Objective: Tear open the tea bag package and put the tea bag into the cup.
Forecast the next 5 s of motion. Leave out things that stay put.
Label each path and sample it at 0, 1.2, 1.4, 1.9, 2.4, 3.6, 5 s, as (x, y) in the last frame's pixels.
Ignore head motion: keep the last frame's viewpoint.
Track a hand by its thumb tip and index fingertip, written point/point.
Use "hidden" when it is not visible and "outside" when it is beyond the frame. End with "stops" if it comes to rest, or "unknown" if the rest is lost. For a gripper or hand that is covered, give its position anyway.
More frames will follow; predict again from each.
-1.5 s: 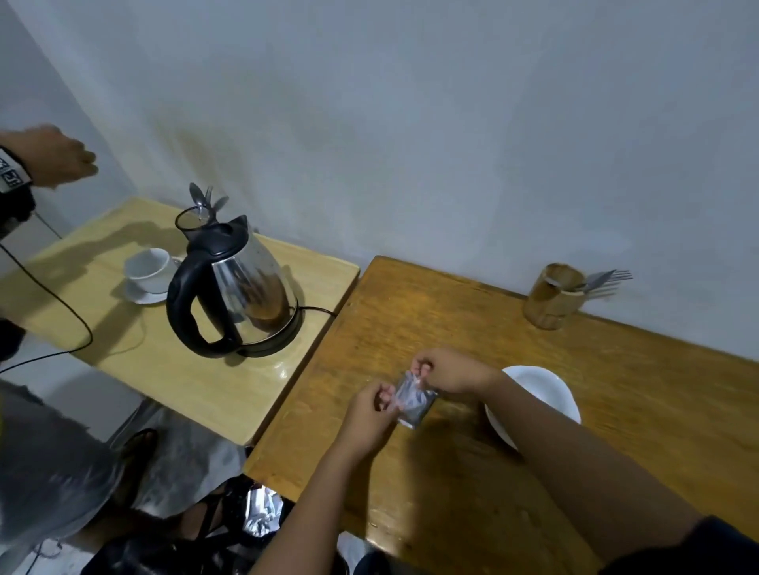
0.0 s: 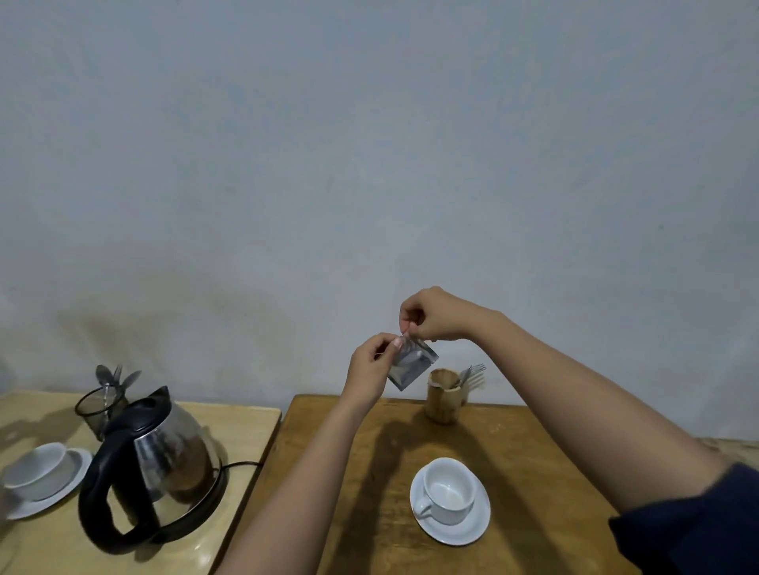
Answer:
silver foil sachet: (412, 362) (329, 368) (303, 372) (276, 454) (323, 439) (464, 463) (447, 462)
narrow foil strip: hidden hidden (345, 379) (347, 529) stops
left hand: (398, 337)/(405, 346) (316, 345)/(325, 359) (290, 351)/(300, 361) (263, 437)/(272, 433) (314, 417)/(320, 414) (461, 462)/(463, 453) (440, 466)/(436, 471)
right hand: (412, 331)/(406, 336) (359, 364)/(355, 372) (349, 366)/(346, 372) (365, 508)/(354, 510) (340, 505)/(334, 479) (476, 456)/(473, 461) (459, 455)/(462, 463)

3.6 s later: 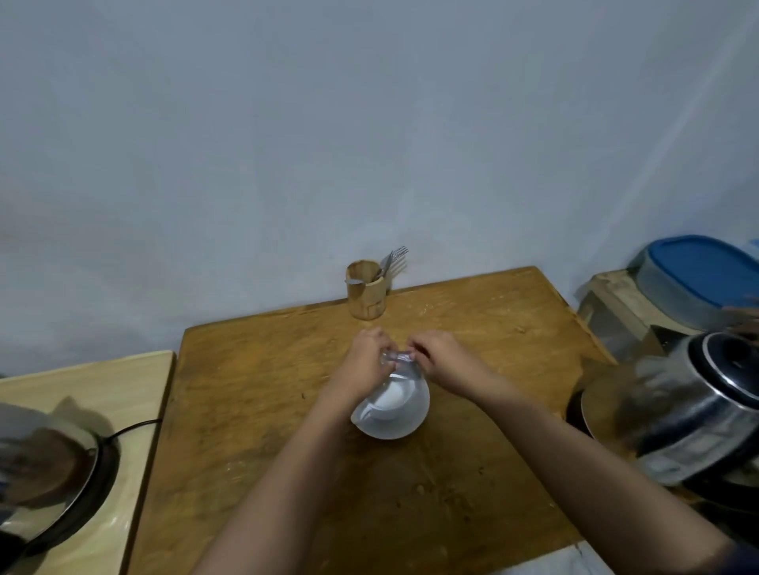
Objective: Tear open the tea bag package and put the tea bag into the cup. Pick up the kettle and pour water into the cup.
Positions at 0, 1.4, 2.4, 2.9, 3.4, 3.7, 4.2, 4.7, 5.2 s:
silver foil sachet: (400, 364) (381, 369) (385, 371) (386, 363) (295, 403) (287, 479) stops
left hand: (396, 361)/(397, 350) (374, 371)/(370, 379) (372, 349)/(377, 348) (374, 345)/(380, 346) (277, 394)/(275, 388) (262, 477)/(265, 468) (269, 486)/(271, 462) (295, 450)/(297, 434) (363, 405)/(363, 398)
right hand: (411, 351)/(408, 358) (393, 357)/(397, 364) (390, 361)/(394, 373) (394, 352)/(402, 359) (302, 393)/(306, 381) (295, 468)/(294, 456) (295, 491)/(291, 450) (329, 444)/(318, 426) outside

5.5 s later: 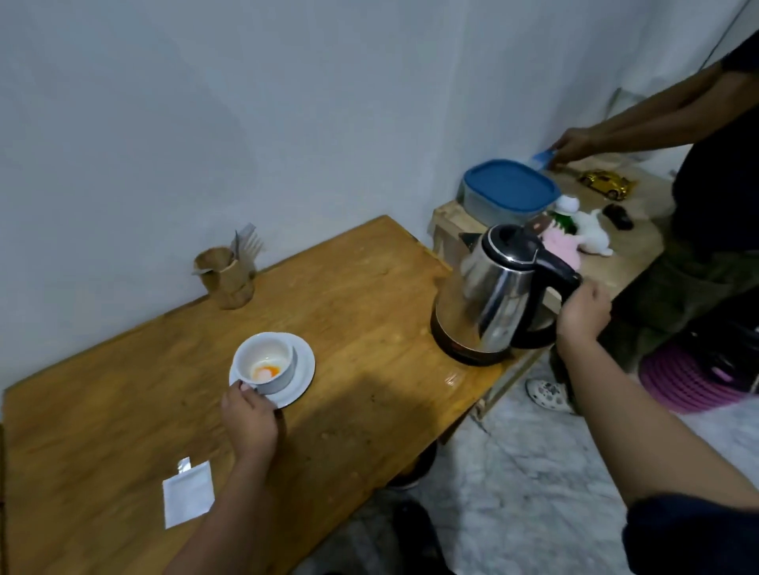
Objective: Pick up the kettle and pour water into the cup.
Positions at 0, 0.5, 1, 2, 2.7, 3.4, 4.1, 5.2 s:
steel electric kettle with black handle: (498, 296) (492, 295) (478, 243) (327, 301) (320, 295) (318, 288) (315, 284) (314, 282)
left hand: (244, 385)/(249, 384) (248, 386)/(251, 383) (250, 386)/(250, 381) (244, 390)/(241, 378) (235, 393)/(238, 376) (234, 389)/(234, 373) (238, 387)/(240, 375) (239, 388)/(242, 375)
right hand: (593, 283)/(577, 281) (565, 314)/(549, 313) (569, 232)/(547, 239) (280, 225)/(305, 243) (252, 227)/(276, 239) (243, 225)/(267, 236) (238, 223)/(261, 237) (227, 230)/(250, 239)

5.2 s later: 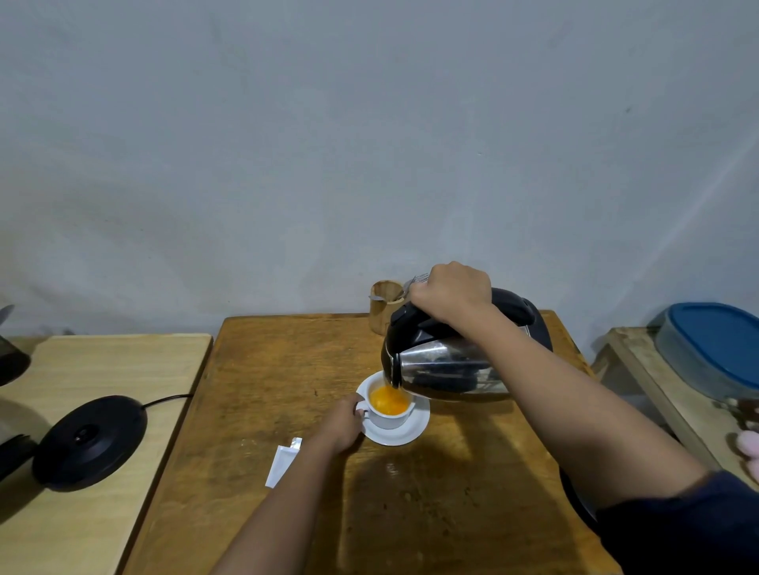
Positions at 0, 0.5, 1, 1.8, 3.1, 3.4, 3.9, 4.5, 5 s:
steel electric kettle with black handle: (463, 350) (463, 351) (462, 354) (464, 349) (454, 355) (453, 366) (495, 368) (653, 431) (666, 461)
right hand: (422, 285)/(435, 297) (425, 286)/(438, 300) (421, 286)/(434, 301) (415, 281)/(432, 297) (418, 280)/(438, 301) (450, 285)/(464, 306) (579, 316)/(561, 340) outside outside

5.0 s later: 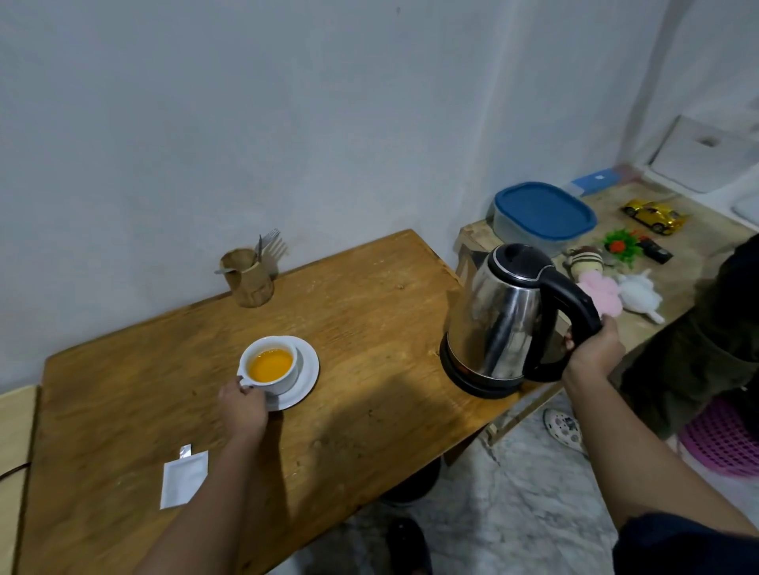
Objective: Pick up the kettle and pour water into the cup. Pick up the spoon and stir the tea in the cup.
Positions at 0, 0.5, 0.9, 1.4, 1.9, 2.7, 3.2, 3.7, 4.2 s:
steel electric kettle with black handle: (504, 320) (509, 327) (507, 330) (506, 331) (502, 330) (472, 310) stops
metal spoon: (224, 270) (224, 270) (224, 270) (224, 270) (224, 270) (224, 270) (229, 271) (213, 228) (249, 316)
right hand: (597, 317)/(580, 322) (600, 343)/(585, 347) (610, 314)/(587, 338) (615, 315)/(585, 335) (583, 300)/(573, 290) (270, 281)/(260, 284) (239, 271)/(231, 269) (214, 228)/(211, 228) (258, 306)/(265, 307)

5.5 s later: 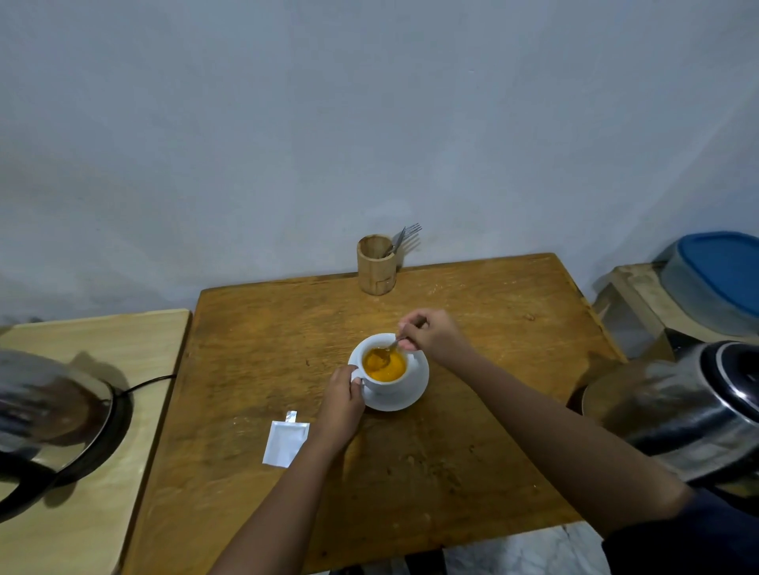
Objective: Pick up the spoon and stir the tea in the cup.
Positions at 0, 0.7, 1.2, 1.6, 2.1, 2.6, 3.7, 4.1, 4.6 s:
metal spoon: (391, 349) (384, 353) (387, 362) (381, 352) (383, 355) (371, 363) (387, 348) (385, 364) (379, 354)
right hand: (402, 326)/(401, 327) (381, 339)/(383, 346) (377, 345)/(381, 351) (376, 339)/(376, 346) (381, 341)/(381, 344) (365, 353)/(369, 360) (390, 333)/(385, 333) (385, 345)/(381, 345) (381, 340)/(376, 342)

